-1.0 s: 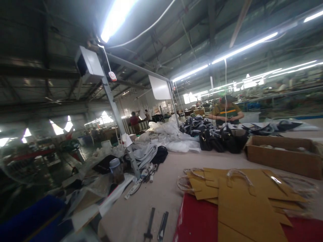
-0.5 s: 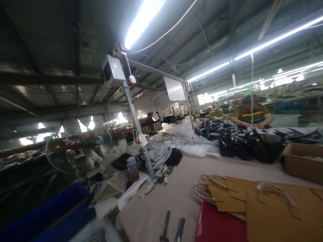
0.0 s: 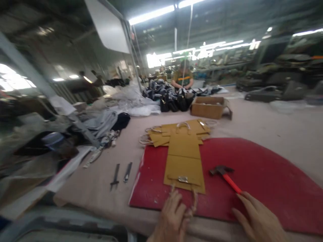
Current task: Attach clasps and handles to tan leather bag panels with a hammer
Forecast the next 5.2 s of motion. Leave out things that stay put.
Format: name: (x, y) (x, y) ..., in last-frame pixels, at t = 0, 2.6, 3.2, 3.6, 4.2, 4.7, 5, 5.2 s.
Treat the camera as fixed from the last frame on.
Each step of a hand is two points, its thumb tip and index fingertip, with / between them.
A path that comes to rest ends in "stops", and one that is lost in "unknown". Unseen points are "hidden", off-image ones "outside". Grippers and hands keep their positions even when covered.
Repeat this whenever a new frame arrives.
red and black claw hammer: (233, 185) (257, 205) stops
T-shaped steel punch: (116, 176) hidden (166, 169) (172, 177) (175, 179) (174, 182) (174, 180) (174, 178)
right hand: (241, 213)/(242, 202) (195, 191)/(193, 180) stops

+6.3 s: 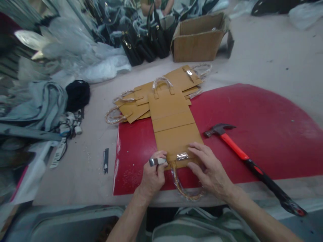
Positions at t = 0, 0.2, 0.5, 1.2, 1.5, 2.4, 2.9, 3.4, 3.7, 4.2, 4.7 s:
red and black claw hammer: (248, 161) (248, 161) (247, 170) (238, 212) (236, 205) (254, 164) stops
tan leather bag panel with handles: (175, 128) (175, 128) (175, 128) (175, 128) (175, 128) (174, 128) (171, 129) (169, 134) (167, 135) stops
T-shaped steel punch: (158, 161) (160, 159) (162, 155) (166, 155) (166, 158) (164, 173) (156, 155) (149, 159) (161, 162) (159, 164) (157, 161)
left hand: (163, 161)/(166, 158) (164, 161)/(167, 158) (164, 161)/(168, 157) (165, 161)/(169, 158) (165, 161)/(169, 158) (164, 167)/(169, 163) (164, 158)/(166, 154) (163, 162)/(165, 157) (173, 168)/(175, 162) stops
right hand: (192, 160)/(189, 149) (220, 150)/(221, 139) (233, 157)/(237, 159) (218, 204)/(226, 216) (222, 195)/(225, 202) (206, 159)/(205, 152) (203, 162)/(204, 159) (191, 175)/(186, 167) (188, 178)/(184, 172) (186, 180)/(183, 173) (190, 182)/(180, 170)

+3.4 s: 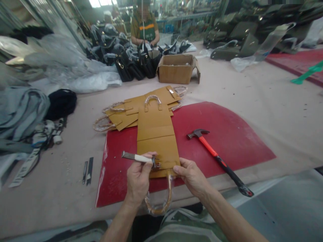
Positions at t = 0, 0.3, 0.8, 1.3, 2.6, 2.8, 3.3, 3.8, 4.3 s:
tan leather bag panel with handles: (156, 137) (154, 138) (153, 139) (152, 139) (151, 141) stops
T-shaped steel punch: (138, 158) (149, 159) (148, 160) (145, 158) (149, 156) (148, 155) (149, 156) (153, 152) (155, 154)
left hand: (151, 159)/(152, 157) (159, 162)/(161, 159) (159, 164)/(161, 160) (157, 163)/(159, 159) (160, 160)/(162, 157) (159, 159)/(160, 157) (159, 160)/(161, 158) (161, 157)/(163, 156) (162, 159)/(165, 157)
right hand: (173, 168)/(169, 164) (171, 170)/(168, 168) (169, 171)/(167, 169) (172, 172)/(165, 167) (171, 169)/(166, 164) (171, 169)/(165, 165) (170, 168)/(164, 163) (169, 175)/(165, 160) (169, 175)/(171, 148)

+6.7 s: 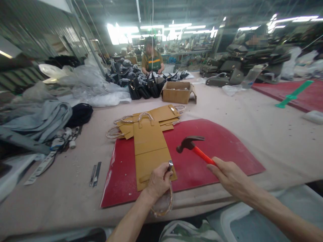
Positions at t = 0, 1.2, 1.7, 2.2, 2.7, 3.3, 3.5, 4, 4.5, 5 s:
red and black claw hammer: (220, 168) (201, 162) stops
T-shaped steel punch: (170, 166) (88, 169) (113, 170) (111, 175) stops
flat dark steel chisel: (97, 173) (97, 173) (97, 173) (97, 173) (97, 173) (97, 173) (97, 167) (97, 168) (140, 166) (141, 173)
left hand: (170, 172)/(173, 171) (95, 175)/(91, 184) (112, 178)/(108, 183) (144, 181)/(147, 182) (138, 186)/(146, 186) (97, 171)/(97, 173) (100, 171)/(96, 175) (101, 165)/(99, 167) (143, 166)/(139, 161) (145, 176)/(144, 170)
right hand: (207, 165)/(213, 172) (172, 176)/(170, 167) (170, 173)/(168, 169) (169, 177)/(165, 176) (172, 177)/(166, 179) (169, 176)/(165, 174) stops

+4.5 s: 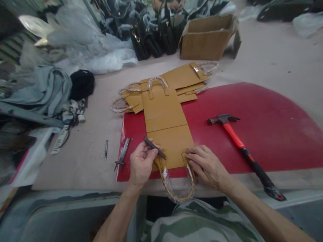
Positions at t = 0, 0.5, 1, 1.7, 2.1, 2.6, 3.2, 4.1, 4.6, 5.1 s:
red and black claw hammer: (243, 149) (243, 149) (243, 149) (243, 149) (243, 149) (243, 149) (243, 149) (246, 166) (269, 192) outside
flat dark steel chisel: (154, 148) (156, 155) (159, 157) (162, 158) (160, 159) (162, 158) (164, 155) (167, 156) (169, 156) (170, 155)
left hand: (158, 149)/(152, 142) (160, 158)/(159, 153) (163, 160)/(163, 155) (165, 160)/(166, 156) (163, 160)/(165, 157) (165, 159)/(167, 156) (168, 157)/(170, 156) (169, 159)/(171, 157) stops
right hand: (191, 161)/(185, 157) (191, 161)/(185, 158) (191, 161)/(184, 158) (191, 161)/(185, 158) (190, 161)/(185, 158) (191, 161)/(186, 158) (193, 161)/(188, 159) (231, 147)/(236, 154) (238, 187)/(246, 196) (260, 201)/(261, 210)

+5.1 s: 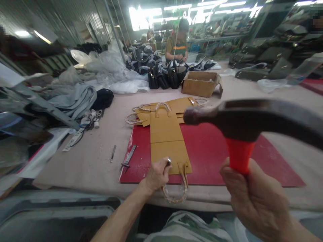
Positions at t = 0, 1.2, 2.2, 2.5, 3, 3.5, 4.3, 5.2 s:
red and black claw hammer: (243, 183) (212, 168) (212, 168) (212, 168) (212, 168) (212, 168) (212, 168) (215, 173)
flat dark steel chisel: (169, 161) (165, 164) (161, 162) (165, 163) (167, 162) (169, 163) (169, 161) (171, 160)
right hand: (217, 172)/(219, 180) (183, 168)/(180, 162) (183, 167)/(180, 161) (183, 167)/(180, 162) (183, 168)/(180, 162) (183, 168)/(180, 162) (190, 166)/(187, 160) (206, 159)/(207, 165)

